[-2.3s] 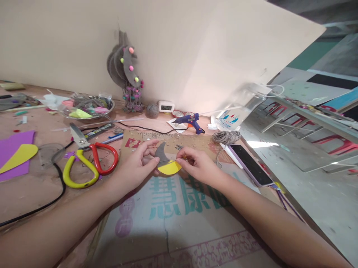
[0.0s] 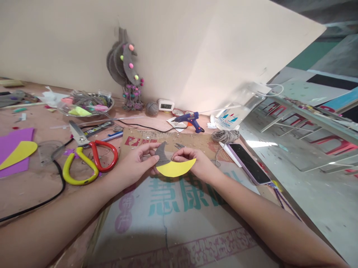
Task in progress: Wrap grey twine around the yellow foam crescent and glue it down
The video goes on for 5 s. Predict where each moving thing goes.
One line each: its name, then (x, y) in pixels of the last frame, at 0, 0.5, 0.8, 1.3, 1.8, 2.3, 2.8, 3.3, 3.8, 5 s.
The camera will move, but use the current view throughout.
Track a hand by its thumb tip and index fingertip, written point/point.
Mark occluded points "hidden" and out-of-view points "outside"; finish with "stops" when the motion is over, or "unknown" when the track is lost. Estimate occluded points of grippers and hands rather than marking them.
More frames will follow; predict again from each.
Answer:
yellow foam crescent partly wrapped in twine: (171, 168) (168, 158) (173, 156) (177, 154) (171, 162) (172, 161) (174, 159) (177, 156) (167, 174) (166, 166)
left hand: (161, 156)/(161, 145) (157, 149)/(156, 142) (152, 142)/(156, 147) (152, 143)/(156, 154) (158, 149)/(153, 160) (160, 152)/(159, 154) (158, 148)/(157, 154) (149, 141)/(149, 152) (162, 154)/(156, 167) (160, 151)/(159, 156)
right hand: (175, 156)/(173, 158) (177, 154)/(176, 160) (180, 151)/(180, 157) (185, 149)/(185, 156) (175, 161)/(177, 163) (176, 156)/(178, 160) (180, 153)/(180, 157) (183, 151)/(183, 156) (176, 183)/(171, 180) (175, 160)/(177, 171)

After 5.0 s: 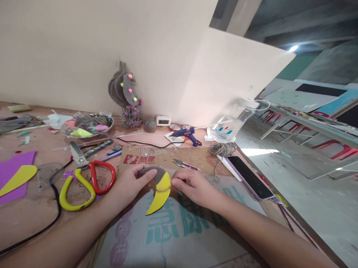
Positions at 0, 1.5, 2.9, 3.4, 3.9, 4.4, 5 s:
blue hot glue gun: (186, 133) (195, 177) (187, 190) (188, 190) (188, 189) (189, 187) (191, 184)
grey twine strand: (167, 189) (166, 200) stops
left hand: (157, 170)/(156, 175) (155, 169)/(150, 176) stops
right hand: (172, 178)/(175, 190) (186, 187)/(189, 187) (178, 201)/(186, 195) (179, 200)/(187, 195) (178, 200)/(188, 194) (181, 197)/(189, 193) (181, 189)/(194, 191)

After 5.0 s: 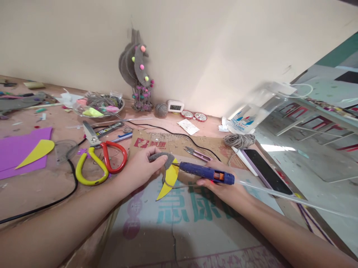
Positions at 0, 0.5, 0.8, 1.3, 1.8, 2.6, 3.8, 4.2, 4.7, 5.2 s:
blue hot glue gun: (207, 173) (208, 170) (208, 170) (219, 154) (239, 116) (204, 120) stops
grey twine strand: (180, 186) (180, 186) (180, 186) (180, 186) (180, 186) (180, 186) (174, 167) (183, 175) (182, 162) (182, 159)
left hand: (167, 157)/(160, 162) (167, 157)/(161, 163) (168, 157)/(160, 163) (168, 156)/(161, 162) (169, 156)/(162, 161) (168, 156)/(162, 162) (168, 160)/(163, 165) (167, 158)/(161, 162) (169, 164)/(164, 167) (171, 162)/(164, 166)
right hand: (195, 178)/(208, 181) (196, 174)/(209, 177) (197, 174)/(207, 176) (210, 159)/(204, 164) (228, 123)/(217, 127) (203, 129)/(207, 125) (176, 167)/(175, 166) (192, 176)/(191, 179) (185, 159)/(185, 161) (186, 156)/(184, 159)

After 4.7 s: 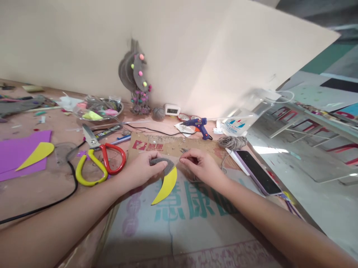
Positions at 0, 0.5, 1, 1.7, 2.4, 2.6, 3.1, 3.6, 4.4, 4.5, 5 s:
yellow foam crescent partly wrapped in twine: (169, 176) (171, 173) (171, 175) (171, 174) (173, 172) (174, 169) (178, 164) (177, 168) (177, 170) (177, 169) (178, 173)
grey twine strand: (178, 161) (178, 158) (178, 160) (176, 163) (184, 161) (182, 160) hidden hidden (183, 159) (188, 157) (189, 160)
left hand: (166, 163)/(161, 166) (168, 161)/(162, 165) (168, 161)/(161, 165) (167, 163)/(161, 166) (168, 158)/(161, 162) (169, 157)/(164, 159) (160, 146)/(157, 152) (168, 153)/(163, 163) (168, 155)/(164, 163) (168, 155)/(164, 163) (170, 160)/(163, 168)
right hand: (182, 158)/(181, 161) (182, 156)/(180, 159) (194, 150)/(187, 138) (178, 163)/(177, 166) (189, 156)/(188, 161) (178, 166)/(180, 174) (182, 160)/(182, 167) (181, 163)/(179, 167) (184, 158)/(183, 164) (195, 149)/(191, 152) (194, 152)/(193, 157)

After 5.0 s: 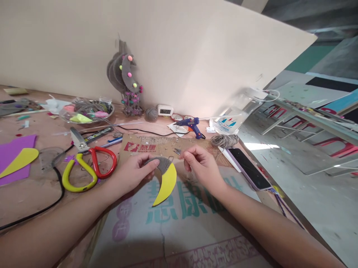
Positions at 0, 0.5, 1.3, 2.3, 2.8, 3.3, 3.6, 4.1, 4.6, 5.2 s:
pink thread snips: (178, 152) (178, 152) (178, 152) (178, 152) (178, 152) (185, 154) (200, 134) (177, 169) (176, 169) (178, 167)
grey twine strand: (179, 161) (178, 162) (172, 164) (184, 171) (186, 180) stops
right hand: (184, 153)/(183, 158) (185, 155)/(183, 152) (174, 164)/(173, 166) (190, 150)/(191, 146) (196, 143)/(193, 144) (186, 155)/(183, 154) (203, 135)/(197, 135) (178, 176)/(177, 165) (177, 175)/(177, 166) (180, 171)/(179, 163)

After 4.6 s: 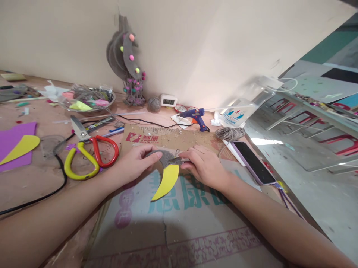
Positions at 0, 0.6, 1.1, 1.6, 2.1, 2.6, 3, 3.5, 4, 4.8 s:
yellow foam crescent partly wrapped in twine: (170, 170) (171, 168) (171, 169) (171, 169) (172, 168) (172, 168) (172, 168) (171, 167) (178, 155) (173, 153)
pink thread snips: (181, 161) (184, 158) (191, 137) (195, 140) stops
grey twine strand: (191, 172) (191, 172) (191, 172) (191, 172) (191, 172) (181, 153) (181, 152) (179, 153) (175, 162) (169, 177)
right hand: (181, 167)/(181, 158) (185, 163)/(183, 155) (194, 141)/(190, 134) (198, 147)/(191, 139) (194, 153)/(187, 154) (187, 157)/(185, 161) (190, 155)/(189, 158) (182, 158)/(181, 165) (186, 155)/(186, 160) (183, 164)/(190, 165)

